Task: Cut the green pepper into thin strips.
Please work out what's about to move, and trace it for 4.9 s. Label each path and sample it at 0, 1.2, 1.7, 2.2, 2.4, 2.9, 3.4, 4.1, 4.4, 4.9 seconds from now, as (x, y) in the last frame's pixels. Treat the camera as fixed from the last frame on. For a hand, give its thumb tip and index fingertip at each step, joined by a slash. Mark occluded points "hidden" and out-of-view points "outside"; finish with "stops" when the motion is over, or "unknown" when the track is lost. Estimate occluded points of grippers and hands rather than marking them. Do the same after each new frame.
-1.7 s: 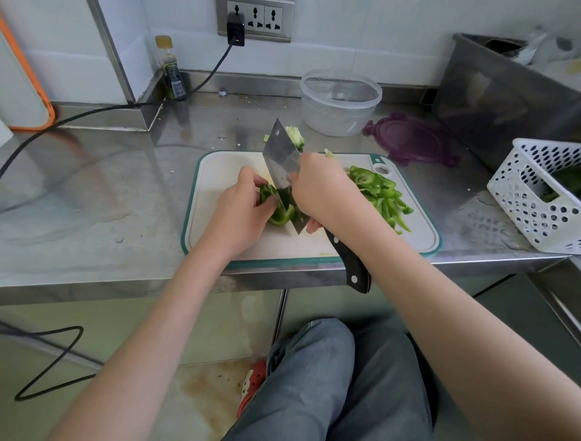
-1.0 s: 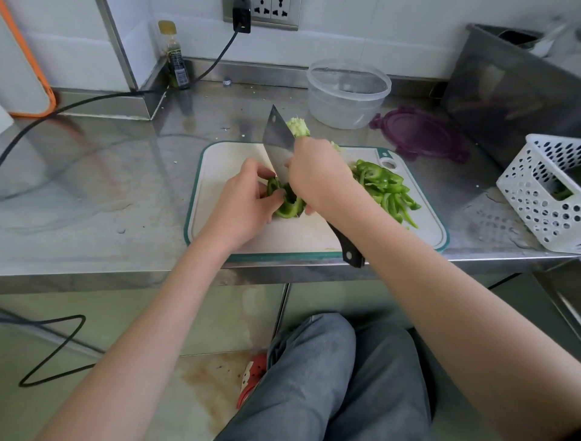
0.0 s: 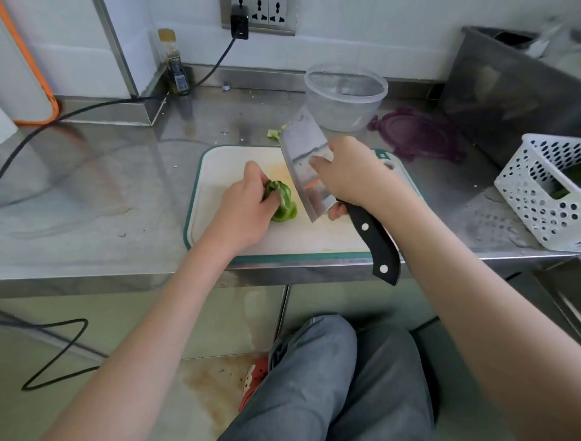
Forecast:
cleaver with black handle: (320, 182) (298, 186) (282, 170) (335, 177) (331, 180) (354, 182) (370, 183) (339, 194) (332, 190) (323, 187)
green pepper piece: (281, 200) (279, 202) (278, 202) (285, 200) (284, 201) (278, 186) (317, 191) (309, 195) stops
left hand: (278, 184)/(266, 186) (277, 185)/(267, 186) (273, 187)/(268, 187) (280, 190)/(273, 184) (282, 192)/(274, 185) (269, 177)/(265, 172) (314, 180)/(310, 172) (301, 179)/(297, 179) (299, 180)/(297, 179) (297, 184)/(297, 181)
right hand: (317, 164)/(321, 163) (299, 168)/(303, 175) (292, 179)/(288, 164) (329, 142)/(340, 148) (325, 150)/(333, 155) (351, 151)/(353, 158) (361, 155)/(373, 158) (338, 170)/(347, 164) (328, 175)/(338, 171) (329, 192)/(329, 168)

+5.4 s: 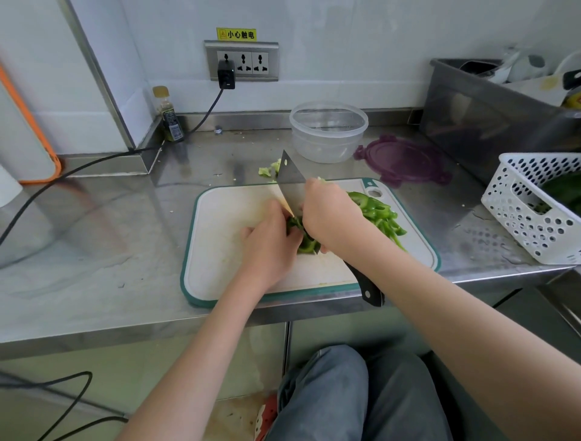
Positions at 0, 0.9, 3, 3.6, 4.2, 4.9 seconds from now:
cleaver with black handle: (302, 209) (350, 212) (302, 226) (308, 220) (336, 209) (315, 225)
green pepper piece: (301, 236) (297, 231) (293, 233) (289, 224) (294, 233) (293, 238)
left hand: (295, 220)/(289, 218) (288, 218)/(284, 216) (284, 221)/(277, 217) (277, 211)/(271, 209) (289, 224)/(280, 218) (281, 224)/(281, 227)
right hand: (312, 212)/(309, 198) (340, 184)/(351, 189) (304, 205)/(306, 216) (302, 203)/(305, 215) (320, 182)/(331, 189) (304, 202)/(315, 217)

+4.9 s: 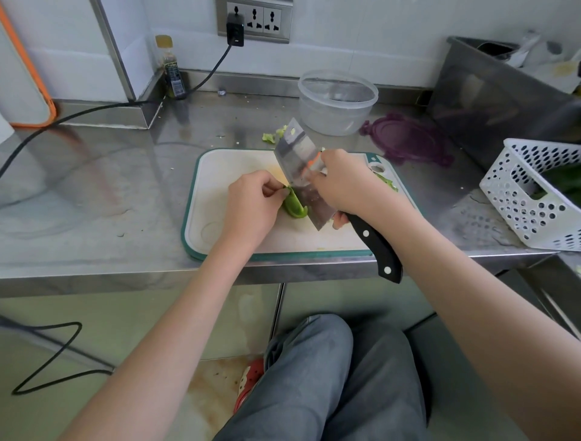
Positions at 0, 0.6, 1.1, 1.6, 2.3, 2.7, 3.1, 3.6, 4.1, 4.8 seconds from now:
cleaver with black handle: (318, 191) (301, 192) (311, 204) (338, 180) (321, 193) (320, 191) (330, 188) (322, 188) (334, 190) (328, 193)
green pepper piece: (294, 204) (295, 208) (297, 207) (299, 205) (299, 205) (300, 204) (305, 207) (308, 214) stops
left hand: (284, 189)/(284, 192) (285, 190)/(283, 192) (286, 190)/(282, 192) (288, 192)/(284, 189) (290, 197)/(288, 193) (290, 203)/(290, 196) (297, 206)/(296, 202) (317, 216)/(307, 207) stops
right hand: (309, 167)/(319, 183) (301, 178)/(302, 183) (307, 190)/(310, 189) (323, 151)/(336, 155) (313, 169)/(320, 176) (316, 168)/(323, 179) (323, 166)/(330, 180) (315, 167)/(325, 171) (326, 164)/(336, 171) (321, 176)/(330, 180)

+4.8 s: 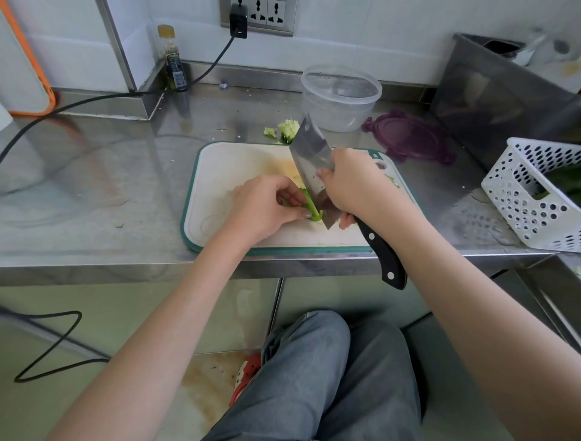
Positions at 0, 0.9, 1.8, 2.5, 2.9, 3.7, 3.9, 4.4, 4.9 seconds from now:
cleaver with black handle: (329, 189) (325, 189) (348, 179) (334, 187) (326, 188) (325, 189) (312, 182) (350, 186) (345, 185)
green pepper piece: (311, 206) (315, 208) (319, 207) (315, 205) (315, 205) (324, 217) (322, 221) (322, 215) (320, 211)
left hand: (316, 214)/(307, 204) (317, 212)/(310, 206) (316, 209)/(311, 203) (310, 202)/(308, 199) (311, 205)/(310, 203) (301, 214)/(315, 213) (295, 212)/(315, 221) (289, 215)/(316, 211) (294, 215)/(315, 219)
right hand: (322, 171)/(331, 176) (323, 182)/(325, 178) (340, 161)/(349, 165) (328, 173)/(329, 162) (319, 183)/(329, 178) (325, 185)/(327, 173) (325, 179)/(321, 166) (343, 170)/(348, 173) (329, 158)/(344, 164)

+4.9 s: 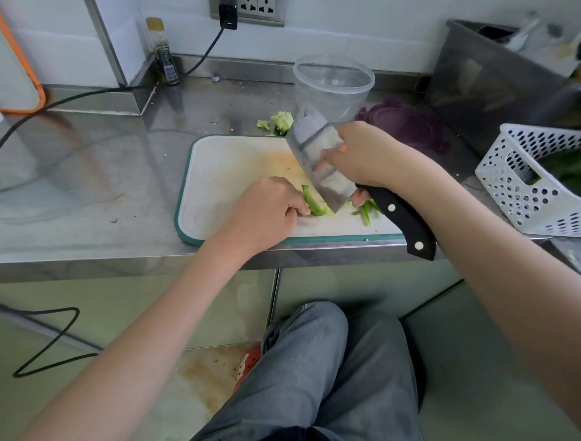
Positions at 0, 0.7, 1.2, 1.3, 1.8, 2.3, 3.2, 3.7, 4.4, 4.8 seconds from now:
cleaver with black handle: (338, 175) (331, 183) (331, 181) (330, 182) (323, 182) (323, 180) (322, 180) (309, 176) (309, 171) (340, 153)
left hand: (288, 205)/(309, 210) (287, 206)/(307, 212) (285, 204)/(308, 203) (285, 205)/(307, 206) (288, 206)/(306, 205) (287, 206)/(306, 206) (291, 204)/(306, 208) (293, 206)/(304, 211) (291, 203)/(311, 207) (276, 194)/(294, 203)
right hand: (321, 148)/(337, 154) (318, 162)/(332, 165) (314, 158)/(320, 151) (314, 161)/(325, 164) (312, 164)/(331, 170) (313, 165)/(329, 172) (309, 165)/(325, 174) (298, 163)/(312, 167) (300, 157)/(321, 163) (334, 138)/(342, 145)

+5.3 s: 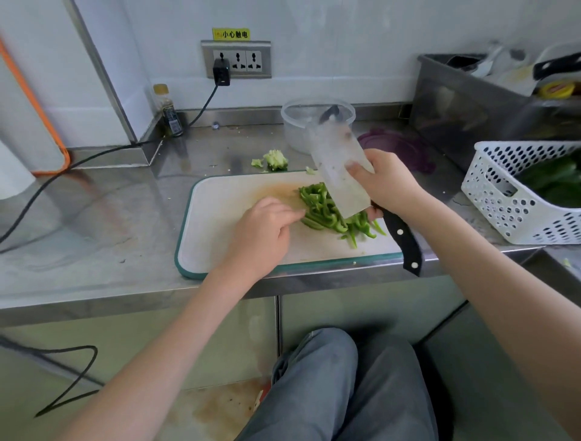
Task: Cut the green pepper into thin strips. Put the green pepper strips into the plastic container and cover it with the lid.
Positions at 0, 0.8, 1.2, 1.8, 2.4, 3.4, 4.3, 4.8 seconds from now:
cleaver with black handle: (352, 186) (364, 161) (369, 178) (386, 196) (400, 166) (331, 170) (212, 220) (212, 220)
clear round plastic container: (316, 124) (316, 124) (316, 124) (316, 124) (319, 121) (245, 75) (264, 185) (285, 186)
left hand: (281, 218)/(304, 208) (310, 176)/(322, 174) (248, 145)/(263, 140) (369, 172)/(372, 178) (326, 126)/(318, 125) (179, 69)/(180, 65) (200, 166)/(214, 151) (228, 165)/(249, 155)
right hand: (346, 159)/(353, 177) (362, 139)/(369, 159) (377, 200)/(391, 176) (399, 213)/(402, 179) (401, 151)/(414, 169) (327, 167)/(313, 149) (304, 220)/(326, 163) (342, 208)/(333, 148)

